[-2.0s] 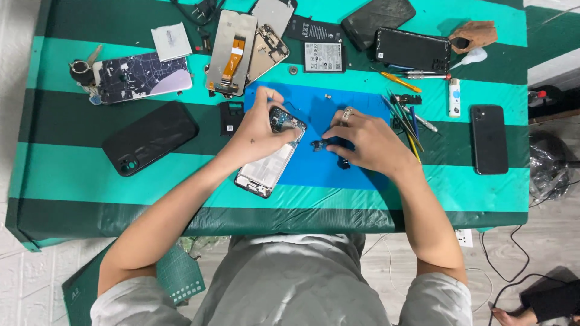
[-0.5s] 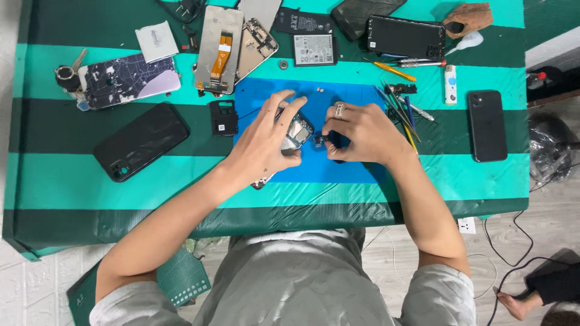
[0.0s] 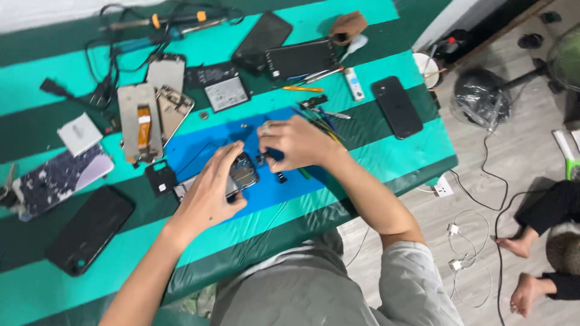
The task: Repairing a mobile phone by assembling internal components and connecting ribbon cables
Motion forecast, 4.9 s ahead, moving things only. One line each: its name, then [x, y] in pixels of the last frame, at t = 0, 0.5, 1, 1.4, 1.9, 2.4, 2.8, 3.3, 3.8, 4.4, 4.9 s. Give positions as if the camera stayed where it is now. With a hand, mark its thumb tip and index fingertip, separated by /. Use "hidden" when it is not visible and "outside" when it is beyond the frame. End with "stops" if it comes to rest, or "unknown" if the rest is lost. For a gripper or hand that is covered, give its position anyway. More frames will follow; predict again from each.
small blue circuit board: [263, 159] [269, 156] [258, 162] [252, 163] [245, 162] [241, 161] stops
left hand: [236, 196]/[245, 143] [241, 189]/[250, 140] [261, 175]/[253, 164] [252, 168]/[244, 163] [241, 168]/[235, 160] [241, 166]/[233, 158] [238, 165]/[233, 159] [239, 165]/[235, 162] [237, 165]/[235, 163] [236, 163]/[235, 160] [233, 162]/[232, 160]
right hand: [268, 158]/[266, 152] [273, 159]/[273, 153] [264, 164]/[262, 157] [257, 162]/[253, 155] [254, 156]/[248, 157] [249, 155]/[245, 161] [249, 156]/[242, 156] [249, 154]/[242, 159] [246, 155]/[245, 160] [247, 156]/[238, 155] [247, 155]/[238, 154]

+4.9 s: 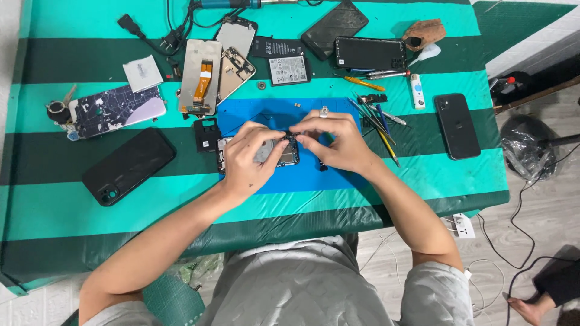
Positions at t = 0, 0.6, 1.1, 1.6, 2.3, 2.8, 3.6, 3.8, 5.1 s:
small blue circuit board: [290, 136] [292, 137] [304, 120] [310, 116] [298, 141] [299, 145] [292, 142] stops
left hand: [283, 138]/[284, 135] [284, 140]/[286, 138] [293, 158]/[286, 128] [295, 168]/[296, 132] [294, 152]/[296, 135] [292, 148]/[293, 143] [294, 144]/[288, 140] [294, 144]/[286, 140] [291, 140]/[284, 136]
right hand: [298, 135]/[290, 130] [297, 141]/[286, 121] [308, 123]/[297, 105] [316, 119]/[305, 98] [303, 148]/[288, 108] [298, 153]/[285, 107] [294, 140]/[299, 136] [294, 138]/[300, 137] [297, 135]/[301, 134]

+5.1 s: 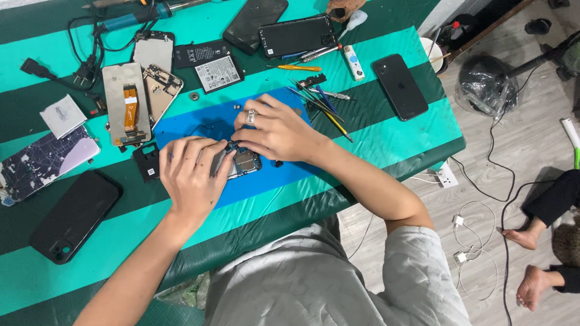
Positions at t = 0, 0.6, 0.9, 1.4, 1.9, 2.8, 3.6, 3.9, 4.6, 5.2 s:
opened phone chassis with blue mainboard: [221, 168] [221, 168] [221, 168] [221, 168] [221, 163] [216, 160] [223, 140] [225, 127] [219, 120] [208, 113]
small blue circuit board: [232, 146] [230, 144] [230, 144] [227, 142] [238, 133] [252, 111] [253, 98] [242, 110] [236, 125] [236, 121]
left hand: [233, 147]/[224, 144] [232, 147]/[220, 141] [233, 147]/[221, 142] [229, 147]/[218, 142] [236, 159]/[213, 131] [240, 173]/[215, 143] [226, 150]/[203, 119] [223, 146]/[199, 113] [213, 141]/[189, 109] [208, 140]/[179, 110]
right hand: [235, 141]/[238, 138] [238, 144]/[229, 136] [239, 141]/[229, 140] [239, 143]/[227, 121] [242, 133]/[235, 113] [260, 108]/[247, 94] [258, 96]/[258, 83] [247, 107]/[249, 92] [246, 128]/[238, 116] [246, 131]/[238, 121]

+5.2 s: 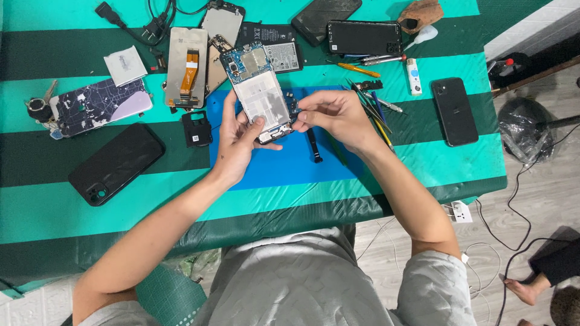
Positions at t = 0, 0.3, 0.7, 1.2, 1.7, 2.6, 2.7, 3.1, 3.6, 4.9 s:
opened phone chassis with blue mainboard: [259, 93] [261, 93] [264, 93] [262, 93] [261, 94] [258, 91] [258, 91] [244, 86] [249, 90] [268, 80]
small blue circuit board: [292, 107] [294, 114] [288, 130] [282, 133] [282, 133] [282, 131] [283, 131] [273, 126] [277, 132] [284, 127]
left hand: [259, 119]/[238, 83] [266, 130]/[241, 84] [269, 140]/[244, 86] [272, 134]/[244, 87] [272, 135]/[243, 87] [272, 133]/[239, 85] [274, 134]/[238, 86] [268, 128]/[222, 80] [272, 135]/[227, 82] [269, 132]/[245, 83]
right hand: [299, 119]/[294, 107] [299, 115]/[295, 105] [295, 121]/[288, 111] [290, 127]/[284, 112] [290, 127]/[283, 114] [287, 133]/[278, 123] [287, 134]/[278, 125] [289, 132]/[287, 95] [283, 137]/[283, 98] [295, 129]/[294, 116]

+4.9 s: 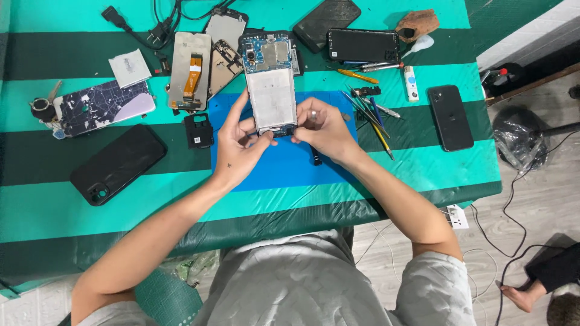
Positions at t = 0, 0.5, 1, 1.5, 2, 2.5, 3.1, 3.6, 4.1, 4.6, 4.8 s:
opened phone chassis with blue mainboard: [270, 85] [267, 85] [268, 88] [265, 89] [262, 89] [252, 92] [254, 93] [256, 98] [294, 143] [284, 146] [289, 145]
small blue circuit board: [285, 131] [279, 131] [280, 132] [278, 134] [276, 132] [277, 131] [276, 132] [269, 142] hidden hidden hidden
black precision screwdriver: [313, 149] [313, 149] hidden hidden hidden [315, 143] [319, 134] [337, 108] [365, 87] [358, 91] [358, 91]
left hand: [270, 136]/[248, 88] [269, 135]/[244, 88] [274, 138]/[247, 89] [271, 139]/[244, 92] [270, 138]/[240, 93] [268, 136]/[243, 100] [266, 136]/[245, 103] [283, 144]/[251, 101] [270, 171]/[283, 126] [267, 168]/[277, 123] [278, 169]/[282, 119]
right hand: [295, 133]/[294, 121] [286, 132]/[289, 117] [287, 132]/[283, 115] [282, 136]/[284, 120] [285, 127]/[285, 113] [312, 131]/[310, 121] [312, 132]/[308, 125] [334, 107]/[328, 110] [360, 82]/[357, 86] [353, 88]/[349, 91] [353, 88]/[348, 90]

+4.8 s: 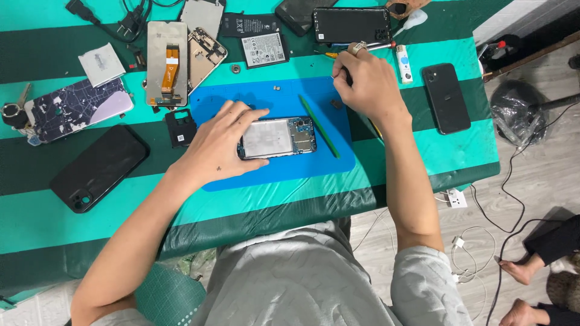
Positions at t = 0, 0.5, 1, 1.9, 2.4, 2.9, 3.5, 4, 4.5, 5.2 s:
black precision screwdriver: [347, 77] [352, 74] [360, 74] [353, 63] [350, 64] [354, 63] [359, 63] stops
left hand: [268, 163]/[268, 111] [278, 158]/[270, 108] [261, 162]/[261, 98] [250, 166]/[254, 99] [251, 165]/[243, 135] [251, 161]/[246, 148] [253, 163]/[249, 148] [253, 159]/[250, 148] [248, 157]/[247, 144] [247, 158]/[247, 143]
right hand: [342, 73]/[337, 75] [356, 71]/[350, 66] [375, 72]/[369, 66] [361, 56]/[356, 52] [352, 61]/[350, 59] [342, 66]/[340, 64] [321, 80]/[323, 80] [313, 100]/[316, 94] [334, 84]/[335, 77] [337, 106]/[332, 101]

